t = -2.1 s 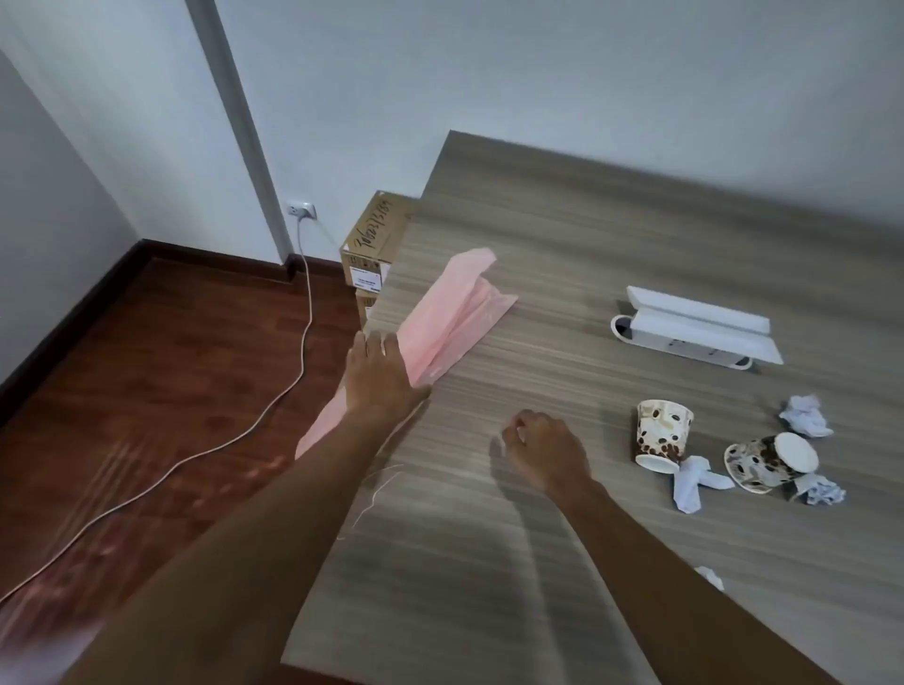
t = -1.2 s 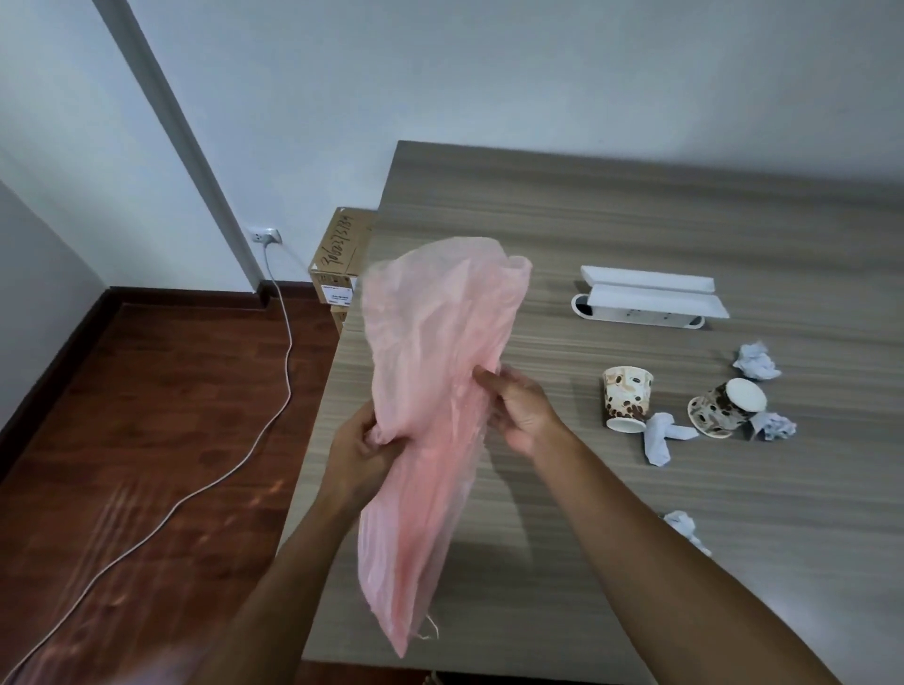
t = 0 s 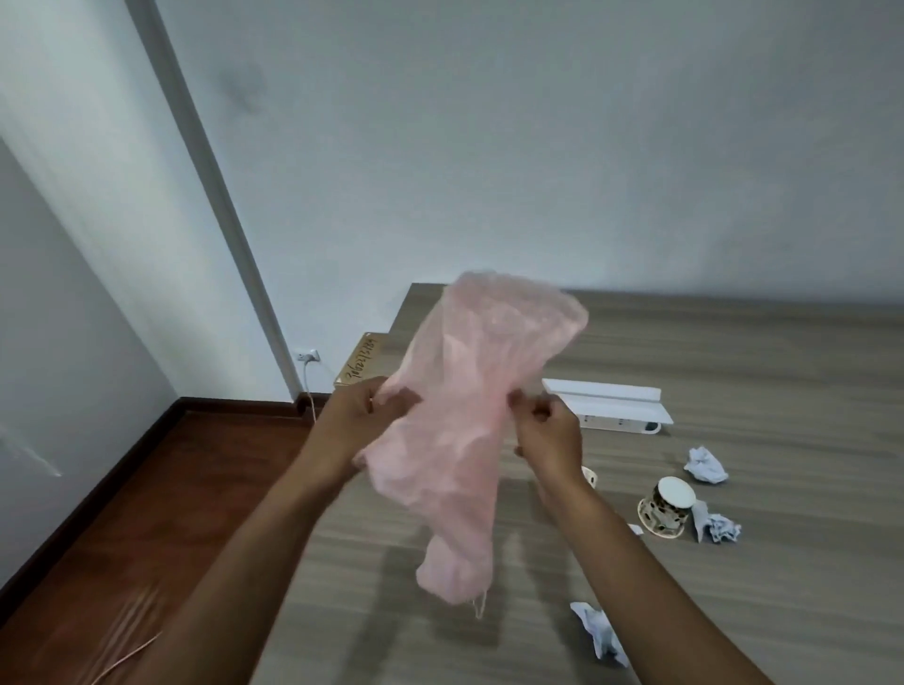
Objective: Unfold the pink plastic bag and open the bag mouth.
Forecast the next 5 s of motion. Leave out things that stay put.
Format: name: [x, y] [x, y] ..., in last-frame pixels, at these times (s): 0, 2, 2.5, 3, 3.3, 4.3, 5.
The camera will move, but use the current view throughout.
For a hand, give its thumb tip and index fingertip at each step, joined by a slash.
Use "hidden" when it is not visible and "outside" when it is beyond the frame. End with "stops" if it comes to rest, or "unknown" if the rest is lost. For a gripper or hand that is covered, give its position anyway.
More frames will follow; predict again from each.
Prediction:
pink plastic bag: [459, 417] hidden hidden [439, 522] [499, 566] hidden [496, 562]

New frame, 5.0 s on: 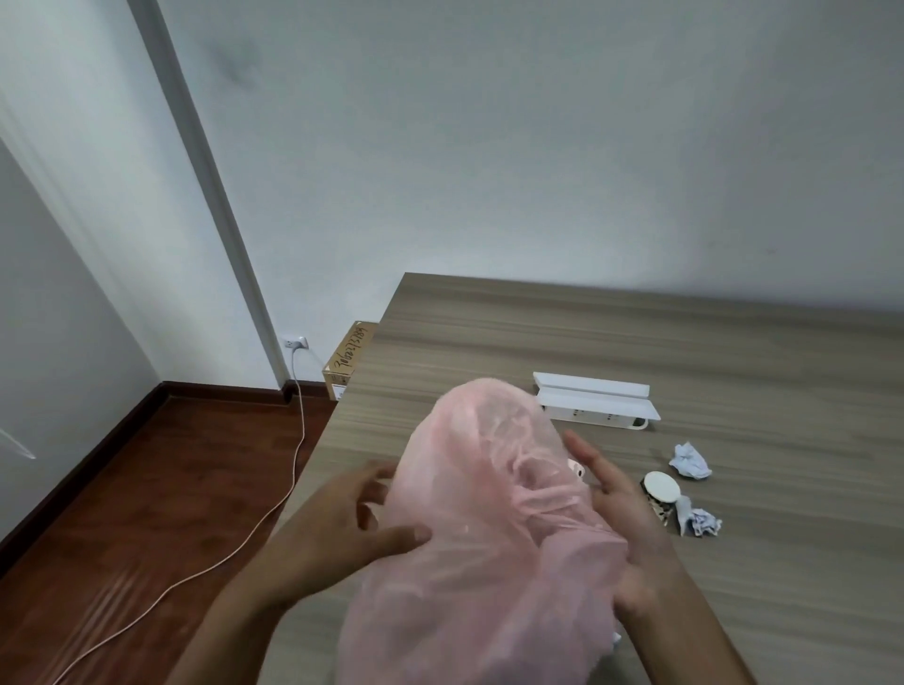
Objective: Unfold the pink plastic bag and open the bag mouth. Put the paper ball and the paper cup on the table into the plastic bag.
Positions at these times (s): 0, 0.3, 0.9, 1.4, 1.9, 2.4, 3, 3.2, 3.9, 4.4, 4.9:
pink plastic bag: [487, 551] [444, 556] [373, 563] [373, 579] [367, 571] [350, 595] [400, 560] [432, 562] [451, 583] [454, 587] [452, 575]
crumpled white paper ball: [594, 619] [594, 619] [594, 619] [594, 619] [594, 619] [594, 619] [594, 619] [594, 619] [617, 508] [406, 563] [515, 627]

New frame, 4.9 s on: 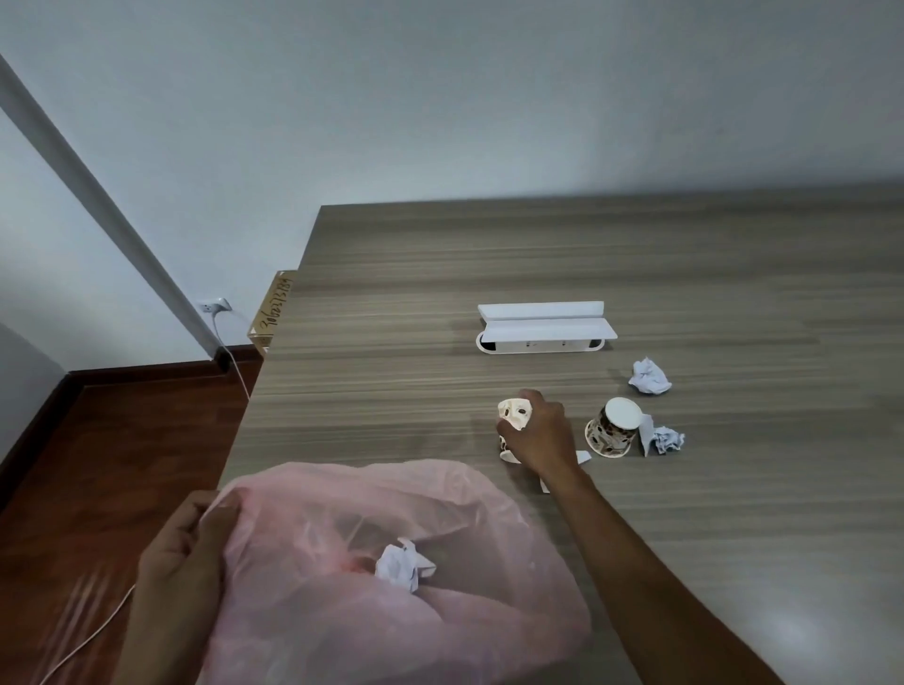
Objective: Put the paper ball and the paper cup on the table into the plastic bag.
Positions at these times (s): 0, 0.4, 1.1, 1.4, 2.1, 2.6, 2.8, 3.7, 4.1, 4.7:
pink plastic bag: [388, 593] [370, 574] [352, 616] [396, 616] [472, 545] [470, 555] [460, 559] [625, 571] [645, 556] [631, 561]
patterned paper cup: [513, 421] [513, 430] [411, 583] [412, 569] [466, 520] stops
patterned paper cup: [614, 427] [614, 427] [614, 427] [614, 427] [614, 427] [614, 427] [614, 427] [618, 425] [590, 432] [636, 524]
twisted white paper wad: [581, 458] [581, 458] [581, 458] [581, 458] [548, 458] [558, 445] [497, 530] [652, 535] [652, 535] hidden
left hand: [239, 498]/[254, 517] [282, 490]/[295, 506] [323, 477]/[340, 496] [366, 465]/[385, 483] [420, 432]/[427, 448] [410, 430]/[421, 445] [436, 438]/[444, 455] [562, 445]/[577, 461] [560, 445]/[572, 461] [569, 442]/[582, 465]
right hand: [501, 422]/[516, 400] [507, 437]/[523, 405] [411, 617]/[383, 543] [405, 572]/[390, 536] [542, 468]/[545, 433] [547, 464]/[564, 417] [482, 551]/[490, 491] [633, 434]/[641, 408] [616, 429]/[603, 402] [703, 529]/[720, 504]

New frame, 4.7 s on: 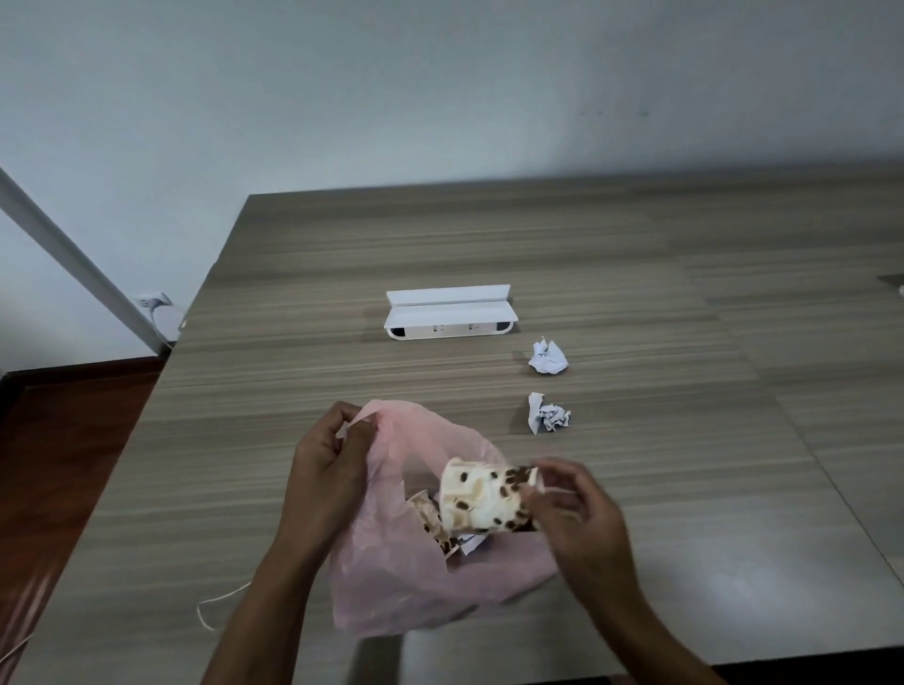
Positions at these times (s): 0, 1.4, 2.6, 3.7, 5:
pink plastic bag: [417, 530] [451, 496] [434, 502] [460, 425] [397, 537]
patterned paper cup: [487, 497] [442, 480] stops
crumpled white paper ball: [547, 357] [547, 357] [547, 357] [532, 376] [397, 529]
left hand: [372, 420]/[381, 441] [403, 393]/[415, 406] [387, 397]/[399, 412] [413, 352]/[418, 364] [312, 427]/[329, 439]
right hand: [513, 497]/[523, 472] [534, 424]/[543, 394] [470, 480]/[440, 464] [529, 385]/[527, 369] [479, 520]/[527, 477]

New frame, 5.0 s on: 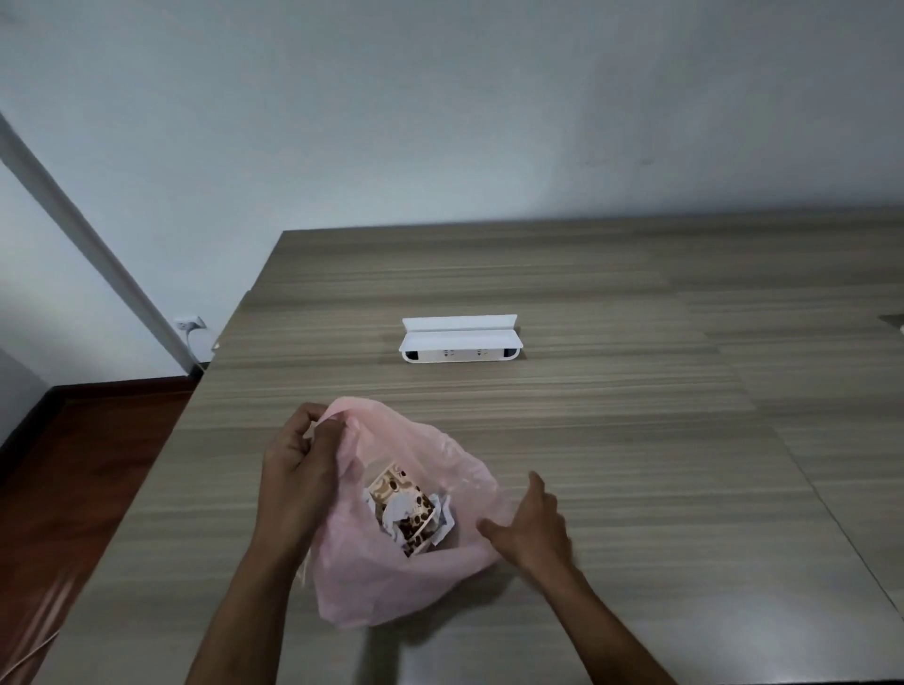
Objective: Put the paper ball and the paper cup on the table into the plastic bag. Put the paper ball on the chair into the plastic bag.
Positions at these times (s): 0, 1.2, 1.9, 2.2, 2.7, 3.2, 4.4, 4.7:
pink plastic bag: [400, 516] [149, 675] [167, 661] [157, 671] outside outside outside outside
left hand: [333, 418]/[347, 429] outside/[5, 649] [67, 591]/[82, 614] [76, 595]/[65, 634] [40, 623]/[31, 662] outside outside outside
right hand: [477, 523]/[524, 488] outside/[344, 667] outside outside outside unknown

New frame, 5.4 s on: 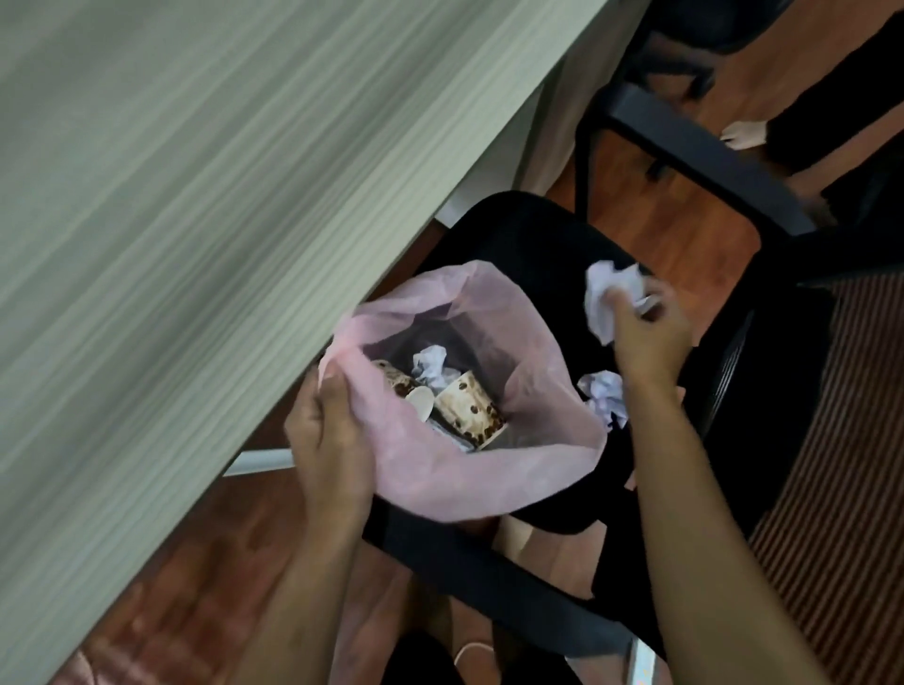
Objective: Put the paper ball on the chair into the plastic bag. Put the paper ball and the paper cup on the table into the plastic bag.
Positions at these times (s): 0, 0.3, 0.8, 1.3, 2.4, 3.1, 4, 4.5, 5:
crumpled white paper ball: [612, 297] [451, 380] [454, 424] [454, 424] [454, 424] hidden hidden hidden hidden
crumpled white paper ball: [605, 393] [605, 393] [594, 390] [636, 360] [447, 335] [447, 335] [447, 335] [447, 335] hidden
left hand: [329, 366]/[356, 355] [335, 363]/[366, 352] [344, 358]/[378, 371] [343, 351]/[373, 339] [341, 370]/[375, 371] [352, 356]/[390, 359] unknown
right hand: [619, 286]/[632, 275] [441, 392]/[457, 349] [587, 357]/[602, 343] [645, 348]/[652, 335] [584, 409]/[583, 400] [500, 365]/[524, 304] unknown

